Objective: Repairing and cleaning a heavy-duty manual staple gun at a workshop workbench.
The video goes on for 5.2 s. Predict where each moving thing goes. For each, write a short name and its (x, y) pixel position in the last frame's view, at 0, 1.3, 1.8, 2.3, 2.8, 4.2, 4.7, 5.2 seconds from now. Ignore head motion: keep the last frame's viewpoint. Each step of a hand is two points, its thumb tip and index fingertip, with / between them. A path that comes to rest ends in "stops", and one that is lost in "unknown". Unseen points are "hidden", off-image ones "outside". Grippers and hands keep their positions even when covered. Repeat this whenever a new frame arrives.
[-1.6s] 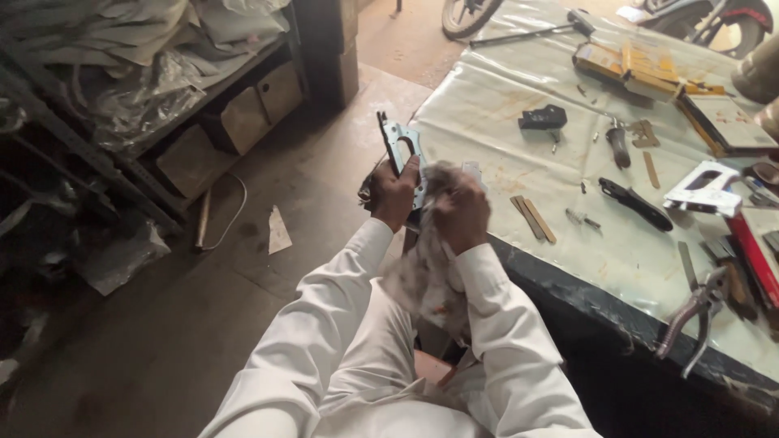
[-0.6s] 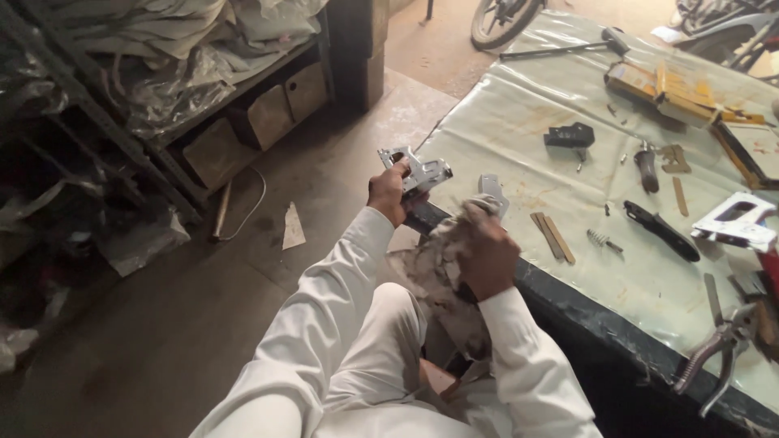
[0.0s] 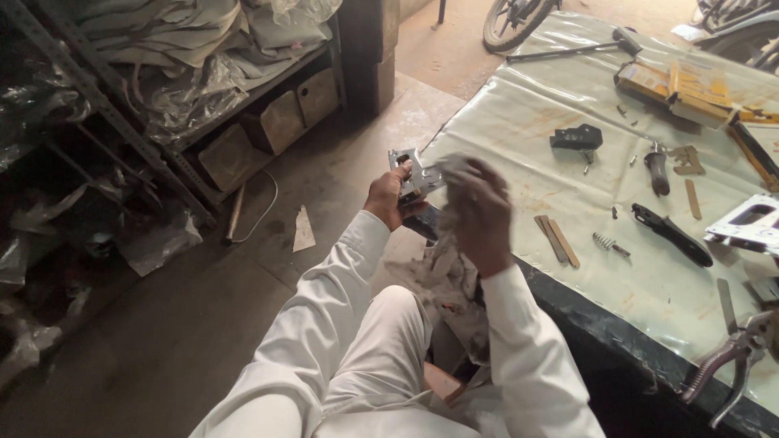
chrome staple gun body: (416, 178) (406, 166) (439, 172) (438, 172) (439, 170) (456, 189) (442, 185) (442, 185)
stained white rag: (448, 274) (548, 327) (572, 360) (585, 347) stops
bunch of flat metal strips: (557, 241) (557, 241) (557, 241) (538, 236) (531, 231) (546, 217) (524, 212) (516, 211)
red-handled screwdriver: hidden (748, 295) (682, 290) (678, 320) stops
left hand: (407, 162)/(415, 171) (396, 156)/(423, 169) (434, 168)/(436, 184) (430, 166)/(435, 184) (431, 161)/(438, 183) (454, 165)/(438, 176) (524, 200)/(521, 188) (507, 193)/(515, 180)
right hand: (460, 189)/(455, 172) (696, 293)/(682, 294) (680, 295)/(705, 289) (540, 248)/(552, 252) (538, 246)/(547, 248) (555, 230)/(551, 223) (536, 230)/(538, 216) (523, 246)/(525, 230)

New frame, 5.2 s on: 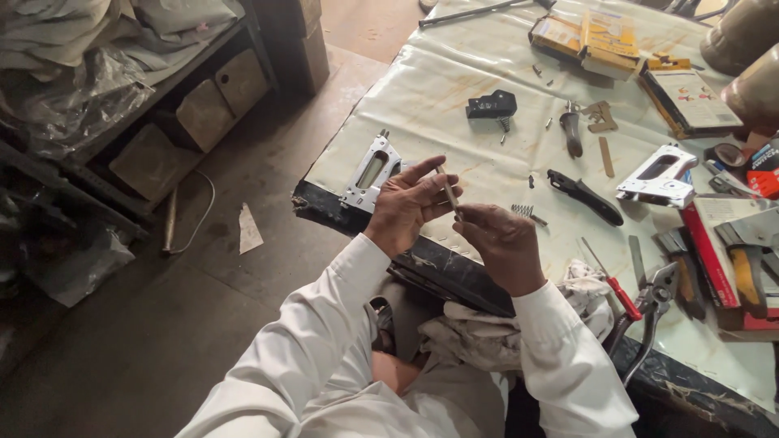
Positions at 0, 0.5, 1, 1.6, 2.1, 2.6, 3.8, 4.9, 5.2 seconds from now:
chrome staple gun body: (372, 174) (372, 174) (372, 174) (378, 163) (364, 173) (365, 175) (374, 179) (395, 176) (399, 167)
bunch of flat metal strips: (449, 192) (451, 192) (458, 195) (454, 196) (442, 209) (381, 215) (383, 200) (391, 196) (396, 189)
left hand: (435, 176)/(443, 160) (436, 176)/(444, 156) (436, 171)/(440, 157) (383, 175)/(372, 174) (359, 147)/(359, 163) (362, 145)/(360, 168) (372, 151)/(372, 174) (384, 154)/(391, 180) (389, 163)/(389, 175)
right hand: (458, 229)/(458, 211) (456, 229)/(466, 210) (468, 214)/(470, 208) (469, 213)/(471, 208) (459, 230)/(461, 226) (399, 253)/(394, 231) (392, 234)/(384, 216) (389, 229)/(386, 196) (400, 214)/(395, 190)

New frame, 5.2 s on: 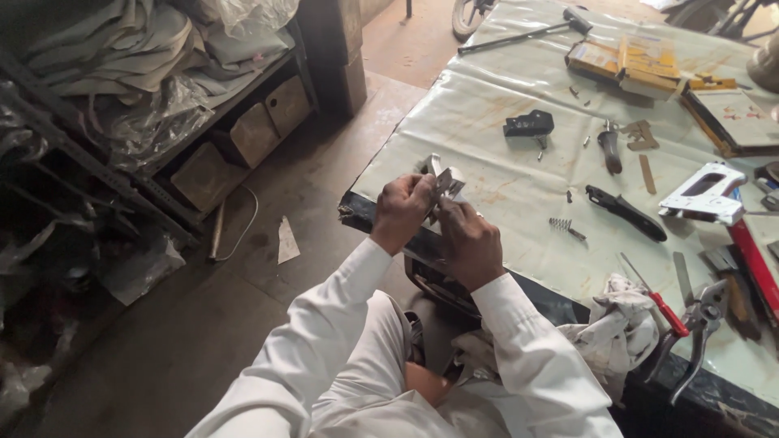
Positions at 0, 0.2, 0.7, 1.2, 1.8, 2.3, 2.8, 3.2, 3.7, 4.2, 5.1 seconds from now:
chrome staple gun body: (441, 181) (445, 181) (424, 185) (425, 179) (431, 175) (432, 178) (429, 176) (430, 171) (427, 173) (418, 179) (422, 230)
bunch of flat metal strips: (438, 201) (446, 200) (432, 192) (429, 186) (431, 178) (433, 184) (430, 184) (426, 177) (424, 184) (433, 210) (437, 244)
left hand: (432, 177)/(430, 189) (433, 193)/(423, 172) (412, 168)/(433, 172) (412, 171)/(432, 174) (418, 169)/(434, 173) (423, 170)/(440, 173) (418, 167)/(435, 169) (423, 170)/(434, 172) (422, 172)/(428, 177) (417, 169)/(431, 176) (423, 217)/(436, 217)
right hand: (441, 224)/(438, 201) (452, 212)/(450, 190) (430, 220)/(428, 195) (427, 207)/(426, 190) (427, 199)/(428, 184) (428, 206)/(427, 183) (425, 213)/(423, 186) (429, 203)/(425, 176) (430, 215)/(419, 177) (454, 221)/(454, 213) (451, 265)/(455, 249)

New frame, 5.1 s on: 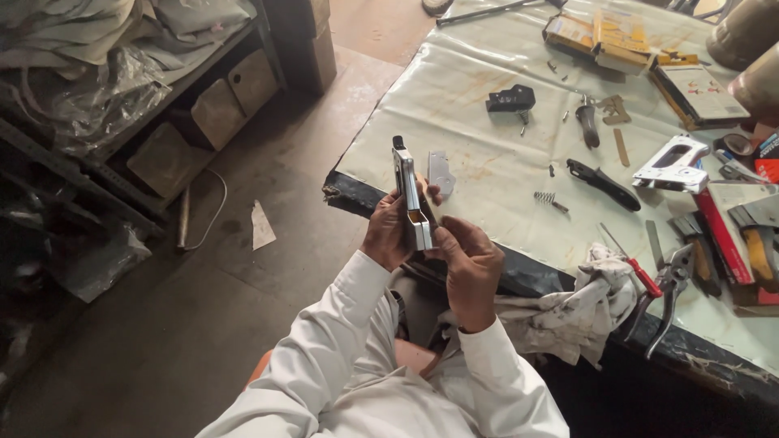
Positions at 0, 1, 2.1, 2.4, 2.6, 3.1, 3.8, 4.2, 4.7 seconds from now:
chrome staple gun body: (411, 197) (424, 203) (398, 179) (396, 178) (397, 179) (394, 182) (394, 171) (392, 167) (399, 164)
bunch of flat metal strips: (428, 209) (446, 215) (444, 249) (413, 224) (407, 220) (397, 209) (399, 194) (401, 188) (408, 187)
left hand: (411, 183)/(424, 184) (427, 191)/(430, 186) (384, 165)/(402, 171) (380, 169)/(399, 173) (379, 169)/(400, 174) (381, 171)/(400, 176) (378, 163)/(400, 173) (371, 159)/(397, 169) (377, 154)/(405, 169)
right hand: (443, 230)/(446, 214) (455, 229)/(459, 223) (465, 262)/(473, 255) (433, 253)/(438, 242) (422, 254)/(425, 232) (409, 258)/(402, 223) (404, 246)/(397, 203) (403, 237)/(395, 198) (401, 234)/(401, 196)

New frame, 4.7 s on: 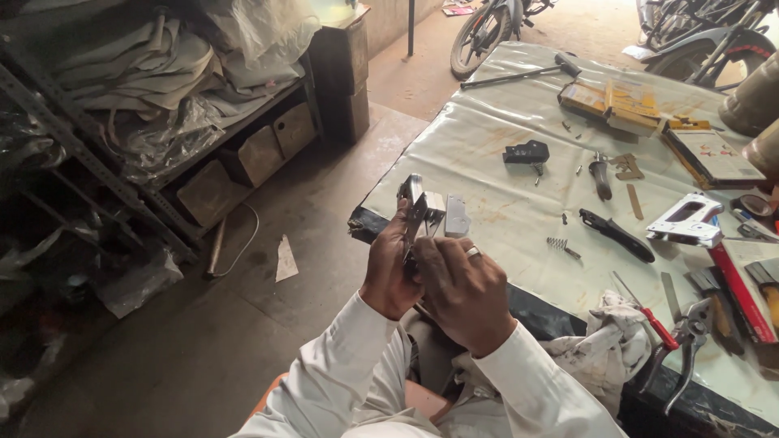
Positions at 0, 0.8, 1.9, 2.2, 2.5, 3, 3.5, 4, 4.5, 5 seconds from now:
chrome staple gun body: (421, 209) (425, 212) (433, 217) (436, 218) (435, 218) (428, 221) (428, 221) (430, 221) (395, 224) (431, 233)
bunch of flat metal strips: (428, 230) (432, 229) (437, 241) (437, 243) (436, 244) (430, 244) (427, 245) (436, 248) (400, 244) (435, 253)
combination pliers: (686, 337) (686, 337) (686, 337) (686, 337) (686, 337) (686, 337) (686, 337) (686, 337) (686, 337) (698, 347)
left hand: (402, 199)/(427, 214) (407, 202)/(433, 214) (413, 204)/(441, 216) (415, 205)/(440, 215) (413, 206)/(442, 218) (407, 212)/(437, 234) (404, 207)/(436, 211) (403, 213)/(432, 227) (389, 226)/(407, 237) (410, 227)/(435, 240)
right hand: (419, 273)/(421, 237) (432, 276)/(427, 238) (443, 260)/(451, 241) (441, 260)/(452, 242) (437, 265)/(452, 241) (430, 263)/(438, 238) (426, 271)/(444, 246) (437, 260)/(451, 249) (565, 321)/(591, 316) (673, 362)/(699, 375)

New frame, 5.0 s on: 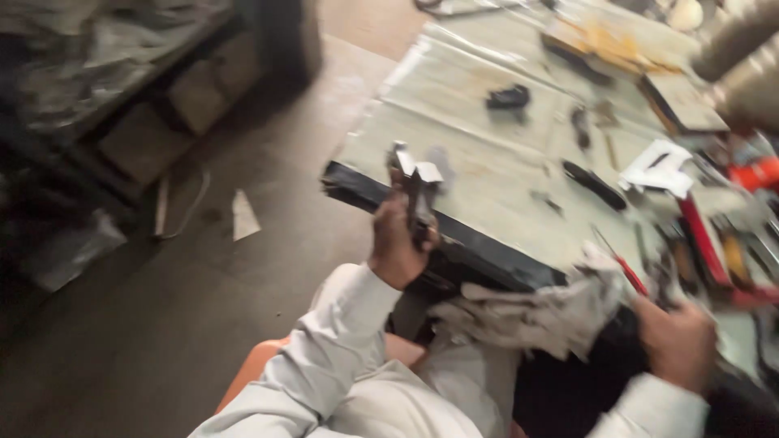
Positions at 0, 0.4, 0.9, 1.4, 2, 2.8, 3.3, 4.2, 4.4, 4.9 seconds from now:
chrome staple gun body: (417, 183) (415, 180) (417, 172) (419, 174) (422, 175) (419, 178) (419, 179) (401, 181) stops
bunch of flat metal strips: (422, 204) (421, 196) (425, 196) (429, 198) (428, 201) (425, 203) (432, 201) (492, 228) (493, 230) (504, 229)
combination pliers: (663, 286) (720, 296) (453, 253) (462, 248) (504, 204) (511, 207) stops
left hand: (395, 177)/(422, 191) (390, 167)/(422, 186) (389, 165)/(425, 175) (391, 163)/(425, 175) (394, 166)/(424, 182) (393, 167)/(424, 166) (396, 166)/(432, 168) (379, 168)/(404, 189) stops
right hand: (640, 300)/(661, 310) (651, 303)/(674, 288) (454, 282)/(458, 262) (452, 275)/(456, 257) (495, 235)/(519, 215) (438, 239)/(433, 216) (432, 238)/(429, 203) (508, 233)/(512, 223) (509, 234)/(513, 225) (522, 244)/(527, 233)

